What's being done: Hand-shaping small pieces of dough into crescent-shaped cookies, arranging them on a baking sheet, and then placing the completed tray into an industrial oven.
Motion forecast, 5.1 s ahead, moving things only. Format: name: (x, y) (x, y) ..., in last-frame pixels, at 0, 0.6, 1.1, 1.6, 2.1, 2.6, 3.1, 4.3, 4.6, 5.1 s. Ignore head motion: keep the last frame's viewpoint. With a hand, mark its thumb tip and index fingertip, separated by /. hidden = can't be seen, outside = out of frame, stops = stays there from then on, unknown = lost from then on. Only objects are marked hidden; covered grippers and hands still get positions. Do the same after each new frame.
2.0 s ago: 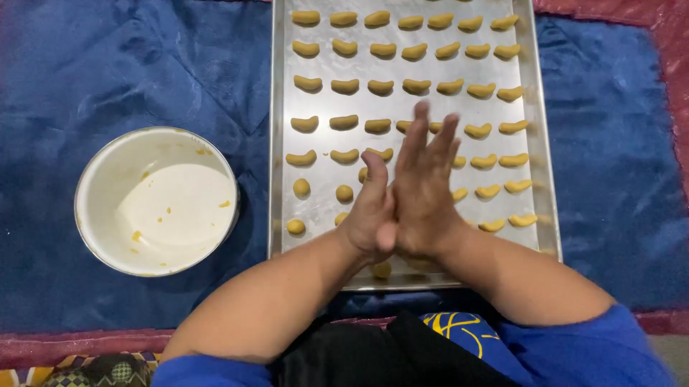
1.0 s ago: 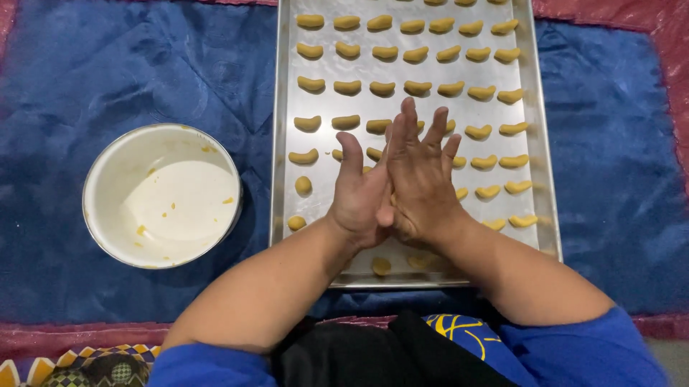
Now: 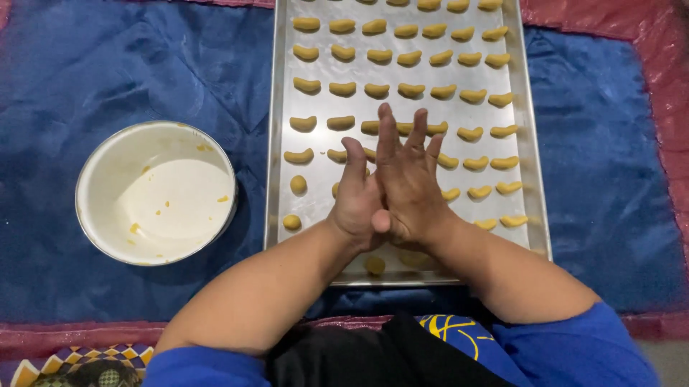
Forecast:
yellow dough piece: hidden hidden hidden hidden (392, 212) (388, 206) (396, 208) (383, 237) hidden hidden
yellow dough piece: (375, 266) (375, 266) (375, 266) (375, 266) (375, 266) (375, 266) (375, 266) (382, 215) (384, 201) hidden
left hand: (344, 140)/(397, 101) (341, 148)/(403, 138) (347, 163)/(413, 137) (344, 147)/(404, 137) (329, 148)/(417, 138) (355, 146)/(384, 138) (385, 136)/(374, 135) (333, 138)/(348, 129) (357, 150)/(397, 161) (319, 147)/(411, 137)
right hand: (377, 221)/(381, 123) (359, 299)/(370, 165) (399, 206)/(431, 106) (372, 270)/(388, 154) (414, 209)/(417, 105) (393, 209)/(389, 198) (402, 207)/(398, 202) (386, 284)/(381, 281) (387, 215)/(378, 193) (375, 203)/(392, 111)

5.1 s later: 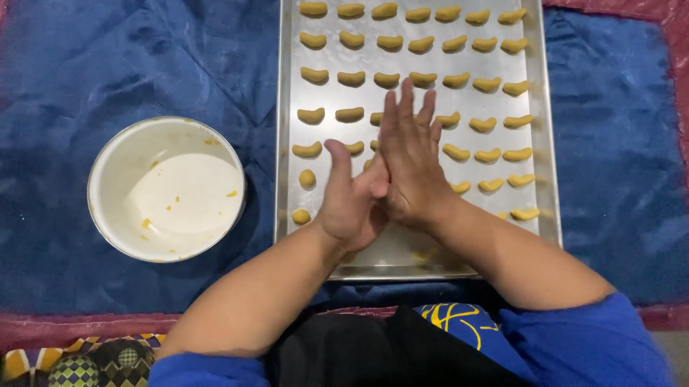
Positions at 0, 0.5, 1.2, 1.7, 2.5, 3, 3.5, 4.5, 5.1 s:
yellow dough piece: hidden hidden hidden hidden hidden hidden (399, 188) hidden (378, 207)
left hand: (313, 137)/(410, 122) (330, 155)/(398, 146) (319, 155)/(398, 136) (335, 153)/(407, 141) (354, 145)/(426, 136) (323, 156)/(402, 140) (334, 165)/(395, 138) (328, 163)/(383, 133) (334, 155)/(386, 133)
right hand: (374, 193)/(390, 95) (349, 296)/(360, 180) (347, 293)/(358, 181) (373, 207)/(416, 109) (359, 266)/(393, 142) (361, 275)/(377, 161) (389, 215)/(427, 103) (392, 203)/(416, 106) (366, 252)/(389, 137)

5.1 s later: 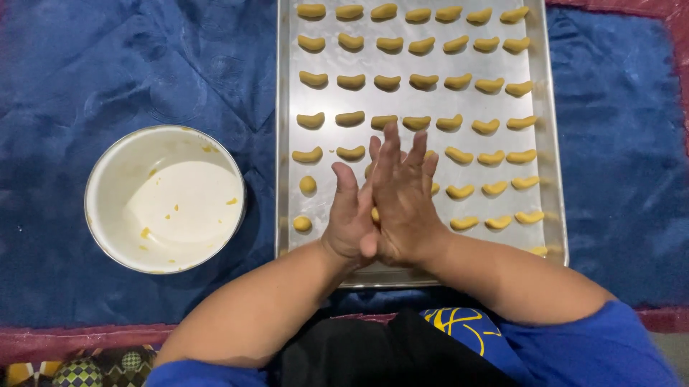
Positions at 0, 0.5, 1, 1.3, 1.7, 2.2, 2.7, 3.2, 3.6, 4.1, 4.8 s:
yellow dough piece: (376, 214) (384, 208) (389, 230) (392, 245) (383, 266) (386, 266) stops
yellow dough piece: hidden hidden hidden (355, 265) (355, 265) (355, 265) (370, 192) hidden hidden hidden hidden
left hand: (330, 159)/(384, 133) (319, 156)/(391, 137) (413, 179)/(378, 131) (369, 141)/(360, 114) (297, 123)/(326, 104) (317, 115)/(337, 103) (337, 134)/(390, 137) (296, 149)/(389, 118) (317, 156)/(397, 132) (328, 160)/(400, 146) (331, 156)/(398, 145)
right hand: (364, 259)/(387, 140) (380, 220)/(383, 196) (387, 218)/(385, 216) (405, 245)/(399, 237) (399, 274)/(386, 260) (373, 267)/(373, 254) (367, 209)/(366, 183) (348, 212)/(335, 160) (378, 206)/(409, 95) (345, 317)/(352, 188) (341, 302)/(355, 180)

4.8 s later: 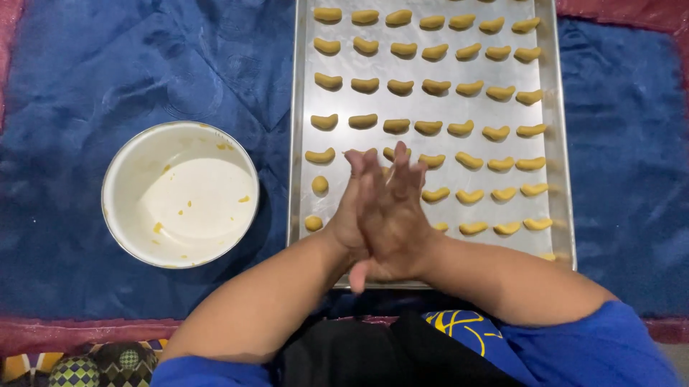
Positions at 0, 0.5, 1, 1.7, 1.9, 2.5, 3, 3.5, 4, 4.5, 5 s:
yellow dough piece: hidden (384, 210) hidden hidden hidden (384, 206) (374, 220) (384, 202) (380, 205) (372, 238) (366, 266)
left hand: (340, 154)/(405, 146) (311, 144)/(394, 127) (339, 157)/(410, 146) (321, 162)/(387, 130) (323, 165)/(378, 133) (332, 163)/(375, 134) (336, 154)/(382, 126) (314, 159)/(387, 133) (324, 154)/(389, 130) (419, 169)/(394, 138) (332, 108)/(345, 93)
right hand: (347, 297)/(364, 176) (360, 242)/(397, 134) (381, 216)/(417, 99) (382, 230)/(411, 116) (364, 294)/(376, 172) (377, 240)/(407, 121) (366, 272)/(387, 151) (396, 212)/(410, 104) (389, 213)/(384, 195) (385, 221)/(384, 223) (372, 266)/(374, 261)

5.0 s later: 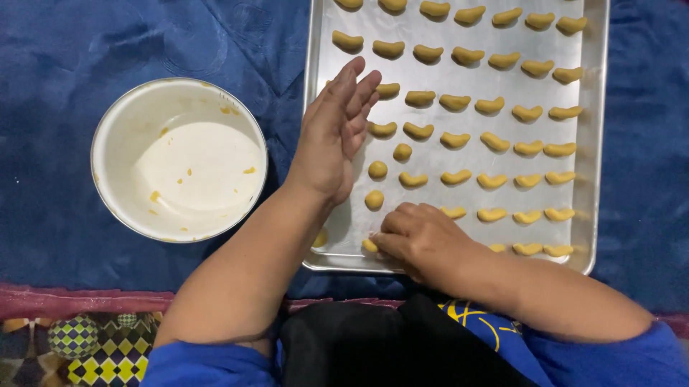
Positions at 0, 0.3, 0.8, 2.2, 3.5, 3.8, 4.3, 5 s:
yellow dough piece: (374, 200) (374, 200) (369, 203) hidden hidden (399, 186) hidden hidden
left hand: (344, 71)/(357, 58) (364, 95)/(380, 79) (368, 93)/(375, 78) (358, 263)/(377, 120) (343, 131)/(431, 118) (328, 125)/(412, 113) (366, 141)/(440, 138) (343, 133)/(428, 115)
right hand: (373, 246)/(376, 241) (377, 251)/(366, 240) (385, 205)/(380, 197) (374, 227)/(396, 100) (385, 197)/(449, 71) (382, 209)/(433, 91) (371, 239)/(434, 102) (405, 192)/(451, 71)

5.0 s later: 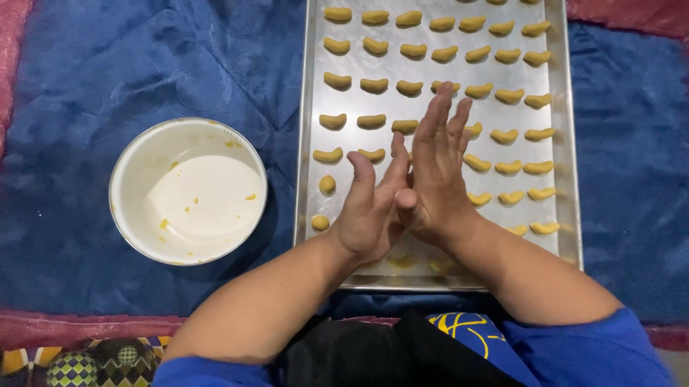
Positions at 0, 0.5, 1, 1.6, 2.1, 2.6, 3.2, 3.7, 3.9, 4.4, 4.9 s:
yellow dough piece: hidden hidden hidden (394, 212) (394, 208) (395, 205) (390, 202) (384, 196) (382, 194) (358, 235) (363, 233)
left hand: (338, 156)/(417, 137) (346, 153)/(421, 144) (330, 156)/(383, 129) (366, 181)/(399, 124) (340, 158)/(392, 125) (328, 149)/(421, 126) (352, 156)/(374, 122) (403, 153)/(369, 123) (349, 126)/(340, 97) (316, 123)/(324, 109) (334, 136)/(340, 118)
right hand: (398, 208)/(434, 96) (371, 267)/(399, 141) (371, 289)/(391, 169) (381, 254)/(420, 129) (371, 282)/(395, 160) (398, 215)/(423, 100) (400, 201)/(390, 188) (383, 201)/(391, 211) (392, 196)/(381, 179) (366, 231)/(365, 231) (382, 192)/(376, 178)

